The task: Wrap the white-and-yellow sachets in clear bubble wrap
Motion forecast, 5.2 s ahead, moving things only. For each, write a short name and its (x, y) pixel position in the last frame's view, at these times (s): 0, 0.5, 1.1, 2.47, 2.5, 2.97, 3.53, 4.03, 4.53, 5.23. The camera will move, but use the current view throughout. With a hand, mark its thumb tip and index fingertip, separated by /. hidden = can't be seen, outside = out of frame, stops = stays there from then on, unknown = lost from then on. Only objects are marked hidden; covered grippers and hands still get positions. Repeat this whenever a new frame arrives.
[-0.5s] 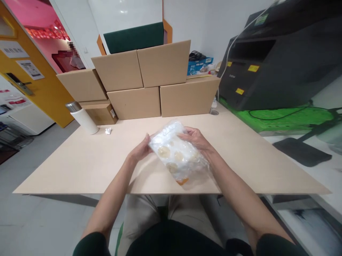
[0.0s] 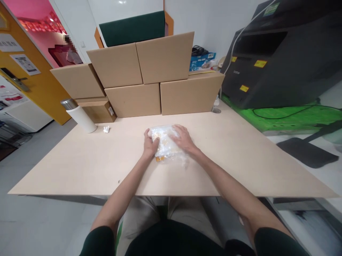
clear bubble wrap sheet: (168, 144) (169, 145) (169, 144) (168, 147) (169, 147) (168, 147) (171, 145) (171, 142) (159, 146) (158, 147)
white-and-yellow sachet: (166, 142) (167, 143) (169, 144) (166, 145) (166, 145) (167, 145) (168, 143) (165, 139) (144, 146) (148, 151)
left hand: (159, 138)/(149, 130) (162, 155)/(157, 134) (162, 159)/(157, 135) (165, 155)/(160, 136) (165, 155)/(160, 136) (163, 158)/(160, 136) (166, 162)/(162, 137) (157, 140)/(158, 132) (129, 152)/(119, 147) (112, 155)/(106, 151)
right hand: (169, 135)/(171, 127) (174, 154)/(171, 133) (173, 156)/(172, 134) (168, 151)/(164, 134) (168, 151)/(164, 134) (170, 153)/(166, 136) (180, 134)/(182, 130) (181, 137)/(180, 129) (195, 128)/(196, 123) (201, 129)/(200, 125)

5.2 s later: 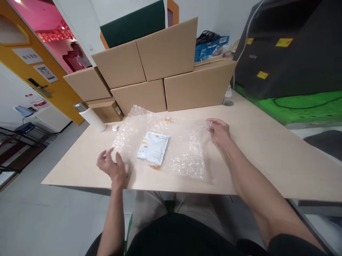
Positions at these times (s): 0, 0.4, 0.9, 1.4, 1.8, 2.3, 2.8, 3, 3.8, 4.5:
clear bubble wrap sheet: (163, 144) (168, 147) (168, 148) (175, 148) (168, 147) (165, 146) (168, 140) (168, 141) (184, 132) (184, 134)
white-and-yellow sachet: (153, 148) (155, 148) (135, 142) (137, 149) (136, 153) (150, 143) (155, 150) (156, 152) (184, 135) (186, 138)
left hand: (119, 152)/(114, 148) (143, 150)/(141, 154) (121, 144)/(121, 147) (124, 152)/(122, 157) (124, 157)/(120, 155) (142, 152)/(149, 152) (160, 155)/(161, 154) (146, 153)/(140, 145) (194, 144)/(193, 137) (198, 151)/(199, 143)
right hand: (209, 125)/(208, 120) (208, 120)/(211, 120) (199, 132)/(203, 123) unknown

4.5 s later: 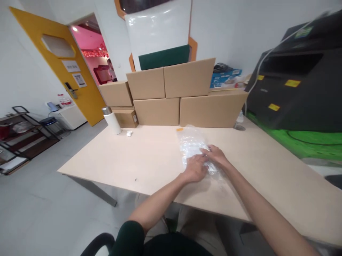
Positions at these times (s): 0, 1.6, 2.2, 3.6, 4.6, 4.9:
clear bubble wrap sheet: (196, 149) (181, 158) (178, 155) (176, 156) (177, 159) (179, 158)
white-and-yellow sachet: (196, 153) (178, 156) (177, 153) (175, 154) (177, 157) (178, 158)
left hand: (208, 167)/(209, 160) (171, 146)/(171, 148) (169, 143)/(161, 139) (170, 167)/(171, 147) (171, 167)/(174, 145) (172, 169)/(175, 147)
right hand: (200, 148)/(206, 151) (185, 144)/(190, 141) (181, 145)/(187, 136) (180, 168)/(179, 146) (180, 168)/(179, 149) (181, 169)/(179, 149)

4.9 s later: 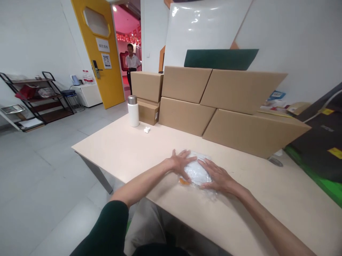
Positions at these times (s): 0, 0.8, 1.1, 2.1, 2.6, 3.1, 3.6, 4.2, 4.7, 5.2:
clear bubble wrap sheet: (199, 173) (197, 171) (198, 169) (194, 154) (187, 149) (187, 152) (200, 166) (199, 169) (200, 166) (192, 166)
white-and-yellow sachet: (198, 171) (196, 168) (197, 167) (183, 149) (177, 157) (178, 159) (181, 167) (181, 171) (183, 168) (187, 171)
left hand: (188, 182)/(196, 158) (189, 179)/(197, 165) (192, 178)/(197, 161) (174, 141)/(174, 138) (171, 156)/(171, 150) (174, 160)/(173, 153) (165, 173)/(163, 155) (167, 196)/(164, 170) (186, 189)/(187, 176) (141, 163)/(131, 152)
right hand: (200, 186)/(199, 162) (200, 184)/(197, 160) (203, 176)/(202, 158) unknown

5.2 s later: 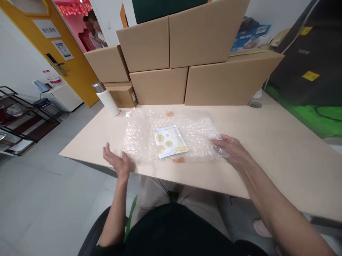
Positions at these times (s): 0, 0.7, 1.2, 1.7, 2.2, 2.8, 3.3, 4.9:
clear bubble wrap sheet: (171, 137) (175, 139) (172, 139) (169, 135) (176, 133) (181, 126) (188, 120) (183, 139)
white-and-yellow sachet: (170, 142) (149, 142) (141, 143) (137, 141) (161, 134) (169, 135) (189, 125) (179, 136)
left hand: (125, 149)/(112, 143) (137, 142)/(137, 147) (129, 145)/(125, 144) (132, 139)/(131, 142) (173, 137)/(172, 136) (159, 131)/(155, 125) (200, 136)/(200, 128) (178, 127)/(172, 121)
right hand: (210, 140)/(213, 139) (210, 144)/(215, 140) (206, 137)/(207, 132) (140, 140)/(142, 145) (181, 131)/(179, 129) (172, 129)/(169, 134) (208, 121)/(204, 122) (184, 127)/(184, 120)

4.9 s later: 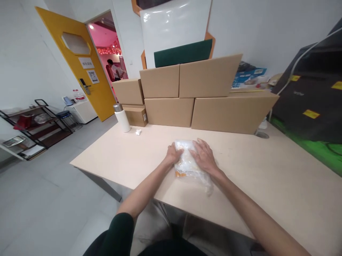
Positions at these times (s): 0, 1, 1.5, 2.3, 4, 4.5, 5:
clear bubble wrap sheet: (190, 162) (190, 164) (191, 166) (190, 161) (189, 149) (186, 146) (192, 150)
white-and-yellow sachet: (186, 158) (189, 161) (190, 163) (189, 160) (173, 145) (174, 145) (182, 153)
left hand: (186, 149)/(180, 143) (185, 174)/(183, 148) (191, 157)/(189, 144) (188, 153)/(189, 145) (163, 139)/(164, 137) (165, 141)/(163, 137) (150, 156)/(145, 152)
right hand: (192, 150)/(192, 143) (191, 159)/(192, 149) (190, 160)/(192, 151) (189, 159)/(191, 148) (221, 142)/(222, 140) (198, 153)/(199, 147) (216, 150)/(218, 145)

